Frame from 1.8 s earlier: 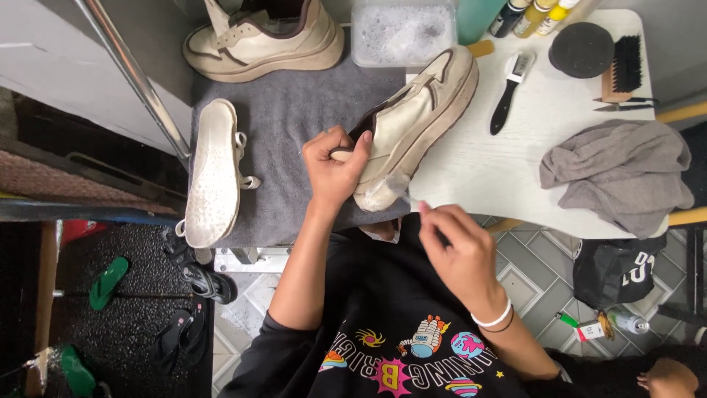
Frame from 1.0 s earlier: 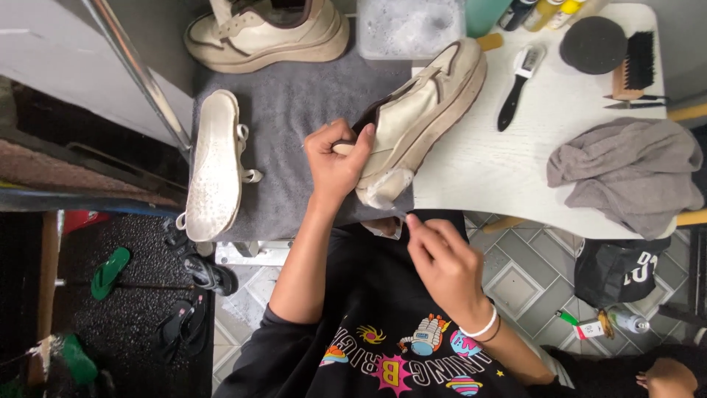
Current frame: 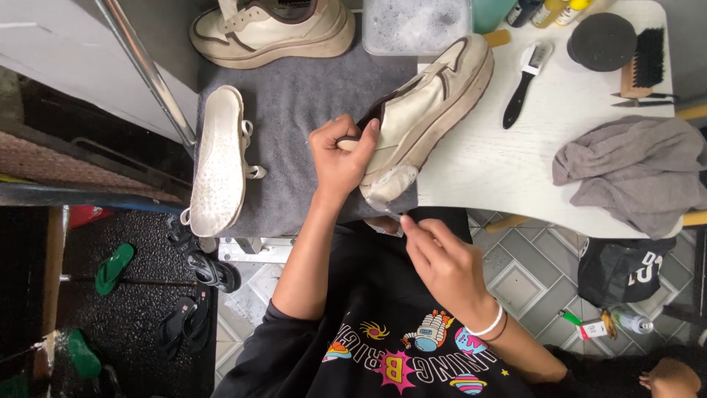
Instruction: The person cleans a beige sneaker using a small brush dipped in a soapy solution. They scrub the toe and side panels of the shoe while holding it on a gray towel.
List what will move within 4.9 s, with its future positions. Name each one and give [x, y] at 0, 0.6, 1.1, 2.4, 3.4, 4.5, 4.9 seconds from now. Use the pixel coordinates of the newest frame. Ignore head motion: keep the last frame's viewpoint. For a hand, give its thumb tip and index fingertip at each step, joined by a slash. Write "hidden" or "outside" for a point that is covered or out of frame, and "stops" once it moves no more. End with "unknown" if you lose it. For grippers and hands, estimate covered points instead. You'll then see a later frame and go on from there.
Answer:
small toothbrush: [402, 219] [416, 211] [421, 210] [415, 210] [430, 196] [417, 206] [422, 211]
right hand: [409, 229]/[406, 233] [417, 219]/[415, 228] [422, 215]/[422, 234] [418, 218]/[418, 233] [430, 202]/[428, 218] [419, 213]/[420, 230] [426, 216]/[426, 230]

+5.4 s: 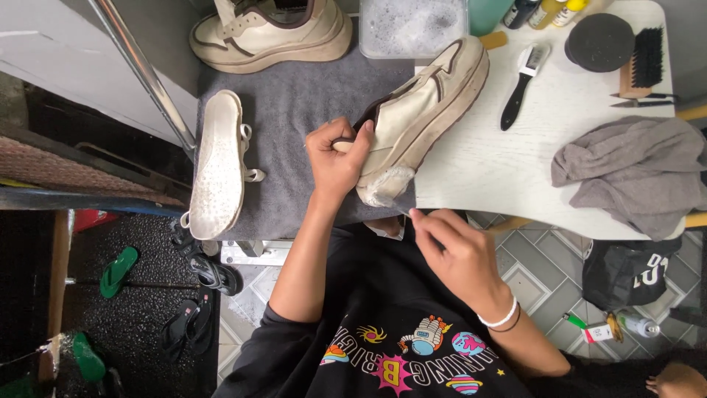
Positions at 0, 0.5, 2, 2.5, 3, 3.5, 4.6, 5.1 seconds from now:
small toothbrush: [412, 213] [404, 210] [426, 195] [425, 198] [434, 195] [428, 199] [416, 204] [420, 202]
right hand: [415, 221]/[417, 235] [410, 219]/[411, 232] [430, 201]/[430, 220] [428, 205]/[428, 223] [440, 200]/[438, 220] [431, 207]/[429, 223] [420, 209]/[419, 226] [423, 206]/[424, 226]

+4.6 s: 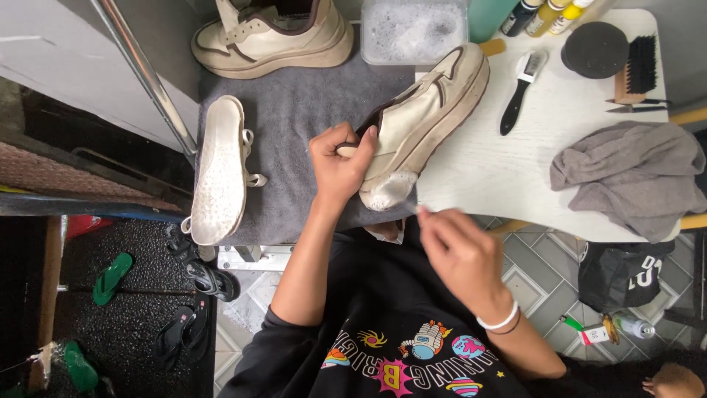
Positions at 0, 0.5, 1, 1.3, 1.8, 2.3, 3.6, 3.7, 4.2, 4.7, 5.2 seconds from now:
small toothbrush: [420, 209] [423, 206] [430, 199] [417, 208] [420, 207] [408, 214] [426, 201] [408, 215] [418, 209] [422, 210] [444, 188]
right hand: [424, 214]/[423, 230] [427, 211]/[428, 230] [436, 206]/[435, 224] [421, 213]/[423, 231] [424, 213]/[424, 231] [413, 222]/[416, 238] [431, 208]/[430, 225] [414, 220]/[418, 238] [421, 216]/[424, 234] [425, 214]/[424, 225] [445, 193]/[442, 196]

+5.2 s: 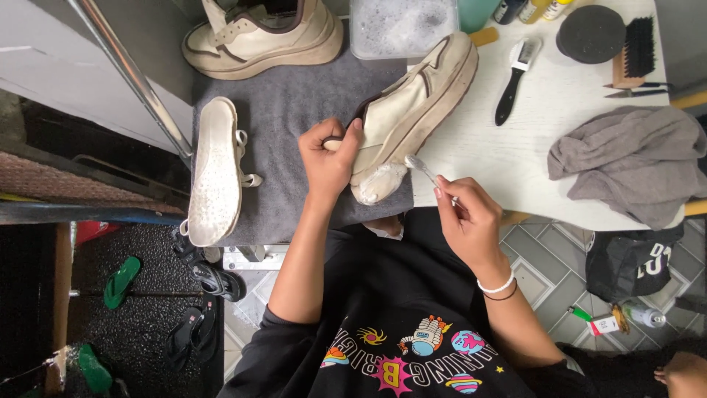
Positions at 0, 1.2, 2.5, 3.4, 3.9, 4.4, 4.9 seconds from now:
beige sneaker with brown trim: [413, 115] [423, 126] [428, 134] [438, 137] [439, 138] [435, 136] [433, 134]
small toothbrush: [437, 181] [434, 200] [507, 41] [500, 35] [486, 33] [502, 39] [490, 38]
left hand: [358, 120]/[343, 154] [366, 127]/[357, 164] [387, 144]/[359, 174] [398, 152]/[366, 181] [397, 152]/[363, 179] [391, 148]/[361, 176] [389, 146]/[359, 174]
right hand: [439, 186]/[436, 189] [435, 208]/[435, 209] [518, 50]/[505, 41] [524, 38]/[504, 32] [497, 37]/[484, 33] [516, 47]/[506, 38] [506, 45]/[491, 34]

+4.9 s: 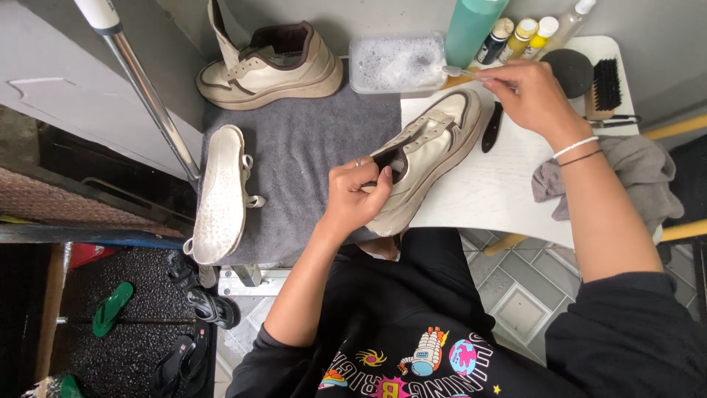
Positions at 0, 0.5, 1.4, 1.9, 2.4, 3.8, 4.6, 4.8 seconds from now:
beige sneaker with brown trim: [425, 157] [422, 151] [429, 170] [434, 174] [441, 183] [425, 169] stops
small toothbrush: [474, 75] [502, 93] [446, 225] [430, 236] [420, 244] [446, 222] [452, 216] [428, 227]
left hand: [386, 168]/[358, 193] [388, 160]/[348, 186] [413, 146]/[390, 183] [422, 143]/[399, 183] [440, 152]/[410, 190] [400, 136]/[374, 173] [383, 149]/[367, 188] [384, 151]/[370, 189]
right hand: [488, 81]/[475, 72] [509, 114]/[504, 95] [454, 243]/[445, 228] [452, 252]/[439, 240] [448, 252]/[434, 242] [454, 232]/[447, 221] [458, 231]/[450, 223] [432, 242]/[427, 238]

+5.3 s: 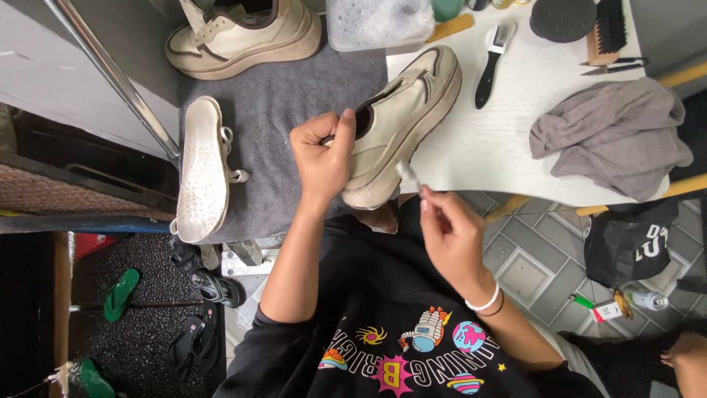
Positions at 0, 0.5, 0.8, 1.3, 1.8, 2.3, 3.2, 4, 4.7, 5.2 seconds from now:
beige sneaker with brown trim: [404, 125] [404, 127] [408, 129] [411, 131] [404, 133] [396, 125] [321, 126] stops
small toothbrush: [421, 188] [402, 220] [426, 207] [425, 209] [444, 201] [447, 202] [450, 179] [425, 151] [429, 140] [407, 108]
left hand: [348, 111]/[341, 154] [358, 112]/[346, 157] [367, 114]/[354, 160] [375, 121]/[363, 165] [359, 144]/[343, 182] [380, 164]/[341, 172] [345, 144]/[359, 183] [372, 160]/[366, 189] [369, 161]/[368, 188] [369, 165]/[365, 194]
right hand: [428, 201]/[421, 197] [407, 230]/[401, 224] [433, 221]/[429, 214] [431, 214]/[429, 225] [450, 213]/[447, 205] [455, 214]/[451, 207] [454, 192]/[453, 176] [437, 159]/[432, 165] [445, 150]/[432, 151] [429, 103]/[411, 103]

